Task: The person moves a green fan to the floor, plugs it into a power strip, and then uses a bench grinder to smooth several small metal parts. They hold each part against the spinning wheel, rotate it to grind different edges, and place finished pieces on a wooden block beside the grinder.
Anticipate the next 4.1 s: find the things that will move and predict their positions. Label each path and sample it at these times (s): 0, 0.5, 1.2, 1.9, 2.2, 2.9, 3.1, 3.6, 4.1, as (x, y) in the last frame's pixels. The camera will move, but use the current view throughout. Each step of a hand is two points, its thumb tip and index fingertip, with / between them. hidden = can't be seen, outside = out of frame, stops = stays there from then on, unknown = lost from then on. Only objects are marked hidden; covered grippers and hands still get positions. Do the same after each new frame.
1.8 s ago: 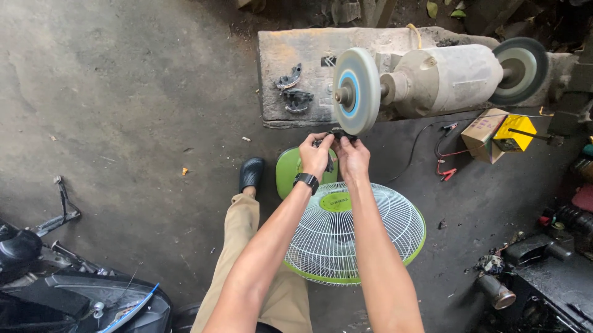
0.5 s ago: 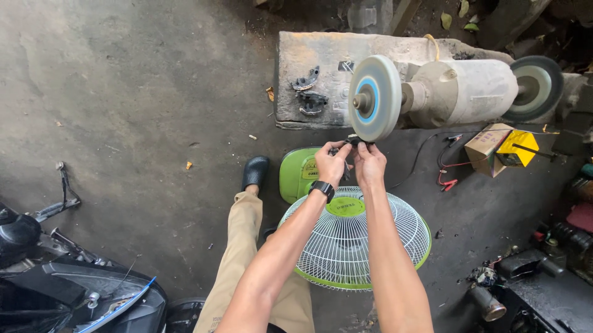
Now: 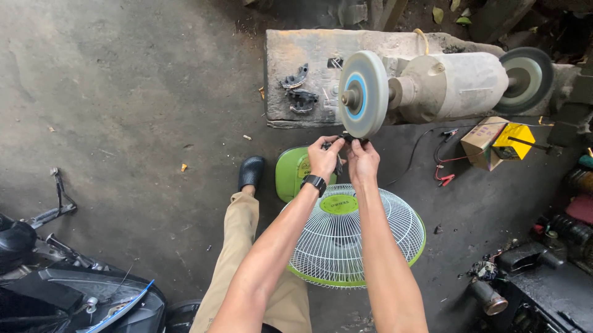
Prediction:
green electric fan: (345, 223) (345, 223) (345, 223) (358, 249) (346, 238) (341, 219) (338, 225) (337, 219) (337, 219)
curved metal clutch shoe: (353, 139) (363, 141) (347, 140) (322, 257) (293, 321) outside outside outside outside
left hand: (341, 138)/(340, 139) (349, 142)/(347, 142) (341, 148)/(338, 149) (325, 242)/(327, 238) (291, 307)/(294, 304) outside outside outside outside/(352, 328)
right hand: (356, 140)/(353, 133) (364, 141)/(363, 136) (352, 140)/(348, 136) (382, 270)/(386, 251) (385, 285)/(375, 279) (384, 258)/(373, 257) (378, 270)/(369, 264) outside outside

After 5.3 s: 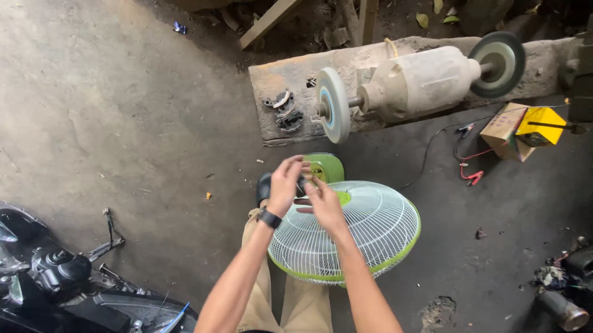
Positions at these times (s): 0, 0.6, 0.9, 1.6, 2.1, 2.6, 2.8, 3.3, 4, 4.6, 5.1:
curved metal clutch shoe: (303, 183) (336, 168) (339, 160) (335, 148) (347, 149) (348, 149) (341, 148) (336, 147) (347, 148) (320, 164) (333, 171)
left hand: (298, 164)/(303, 157) (337, 175)/(337, 170) (337, 163)/(336, 157) (334, 150)/(336, 149) (346, 148)/(348, 149) (346, 149)/(349, 150) (340, 149)/(343, 147) (335, 150)/(334, 145) (345, 148)/(347, 147) (319, 169)/(317, 160) (330, 176)/(331, 163)
right hand: (308, 185)/(309, 177) (343, 172)/(347, 160) (343, 165)/(351, 157) (347, 150)/(350, 146) (357, 150)/(361, 146) (358, 150)/(362, 147) (354, 149)/(357, 144) (349, 147)/(353, 145) (357, 148)/(363, 145) (336, 171)/(340, 164) (339, 175)/(336, 170)

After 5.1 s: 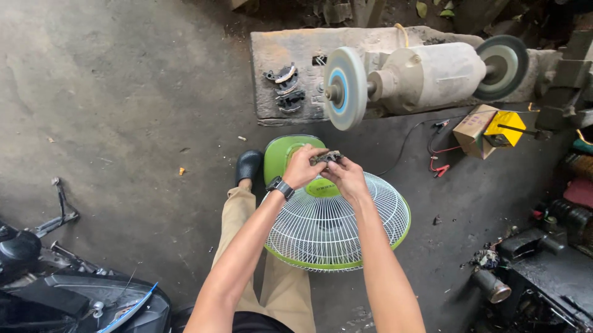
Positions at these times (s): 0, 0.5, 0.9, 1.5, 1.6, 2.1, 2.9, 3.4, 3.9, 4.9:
curved metal clutch shoe: (327, 158) (333, 133) (340, 133) (351, 136) (353, 136) (341, 135) (334, 136) (283, 157) (283, 57) (280, 62)
curved metal clutch shoe: hidden hidden hidden hidden hidden hidden hidden hidden (309, 207) (335, 148)
left hand: (325, 164)/(327, 149) (323, 134)/(320, 131) (328, 133)/(327, 132) (337, 133)/(336, 132) (339, 133)/(338, 132) (331, 137)/(329, 136) (328, 143)/(325, 143) (282, 165)/(278, 158) (272, 56)/(275, 49) (333, 150)/(328, 140)
right hand: (332, 162)/(328, 157) (336, 135)/(335, 132) (343, 136)/(343, 132) (353, 136)/(352, 133) (355, 137)/(354, 135) (346, 135)/(343, 132) (339, 136)/(335, 134) (308, 167)/(309, 157) (296, 204)/(294, 194) (346, 156)/(348, 149)

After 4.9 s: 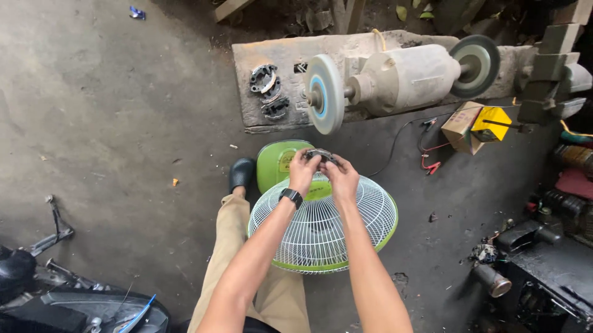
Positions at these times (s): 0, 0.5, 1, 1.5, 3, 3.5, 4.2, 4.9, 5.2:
curved metal clutch shoe: (320, 154) (320, 142) (323, 137) (331, 139) (333, 140) (330, 139) (332, 141) (322, 140) (327, 141)
left hand: (318, 157)/(314, 147) (318, 143)/(318, 139) (322, 140)/(324, 138) (329, 139)/(331, 138) (331, 141)/(331, 137) (327, 141)/(327, 139) (331, 141)/(331, 139) (321, 144)/(321, 138) (327, 143)/(326, 137)
right hand: (330, 162)/(333, 155) (334, 144)/(335, 140) (337, 141)/(338, 138) (343, 142)/(344, 138) (346, 143)/(347, 140) (342, 143)/(344, 140) (343, 143)/(345, 140) (333, 139)/(338, 136) (341, 139)/(347, 136)

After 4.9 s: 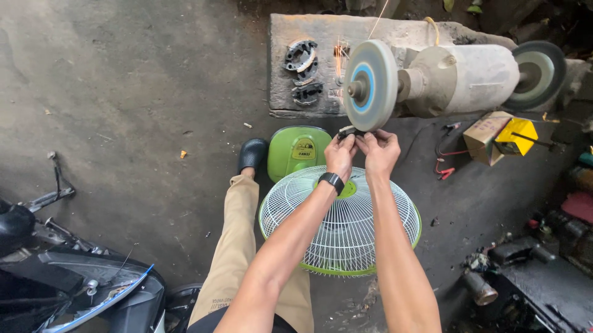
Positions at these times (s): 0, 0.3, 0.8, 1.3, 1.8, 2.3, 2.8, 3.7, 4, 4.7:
curved metal clutch shoe: (355, 132) (361, 134) (360, 133) (306, 154) (324, 160) (320, 149) (340, 157) (352, 128) (355, 129) (368, 135)
left hand: (352, 135)/(352, 129) (359, 136)/(358, 129) (359, 137)/(358, 130) (303, 157)/(304, 140) (308, 150)/(321, 150) (315, 147)/(321, 146) (333, 163)/(343, 150) (341, 128)/(337, 127) (343, 126)/(341, 125) (353, 129)/(352, 127)
right hand: (370, 133)/(374, 130) (378, 135)/(384, 132) (378, 133)/(383, 132) (323, 166)/(322, 157) (324, 172)/(332, 163) (336, 177)/(343, 166) (334, 162)/(335, 150) (355, 130)/(351, 125) (358, 131)/(356, 126) (369, 136)/(368, 131)

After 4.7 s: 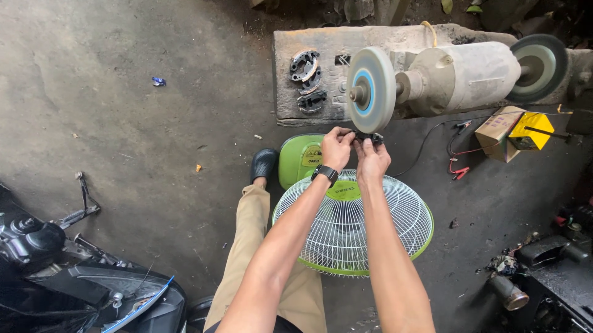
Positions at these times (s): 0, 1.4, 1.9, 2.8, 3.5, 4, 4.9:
curved metal clutch shoe: (368, 138) (333, 185) (328, 195) (307, 156) (312, 90) (308, 91) (300, 98)
pair of dark metal clutch shoes: (312, 101) (312, 101) (310, 97) (274, 138) (234, 209) (223, 208) (340, 176)
left hand: (352, 133)/(351, 131) (316, 176)/(322, 167) (311, 107)/(316, 88) (277, 146)/(280, 129) (243, 199)/(245, 190) (235, 199)/(233, 190) (319, 161)/(318, 157)
right hand: (368, 139)/(367, 134) (337, 195)/(334, 193) (331, 200)/(336, 199) (309, 157)/(308, 163) (305, 100)/(306, 91) (301, 94)/(304, 89) (342, 181)/(341, 172)

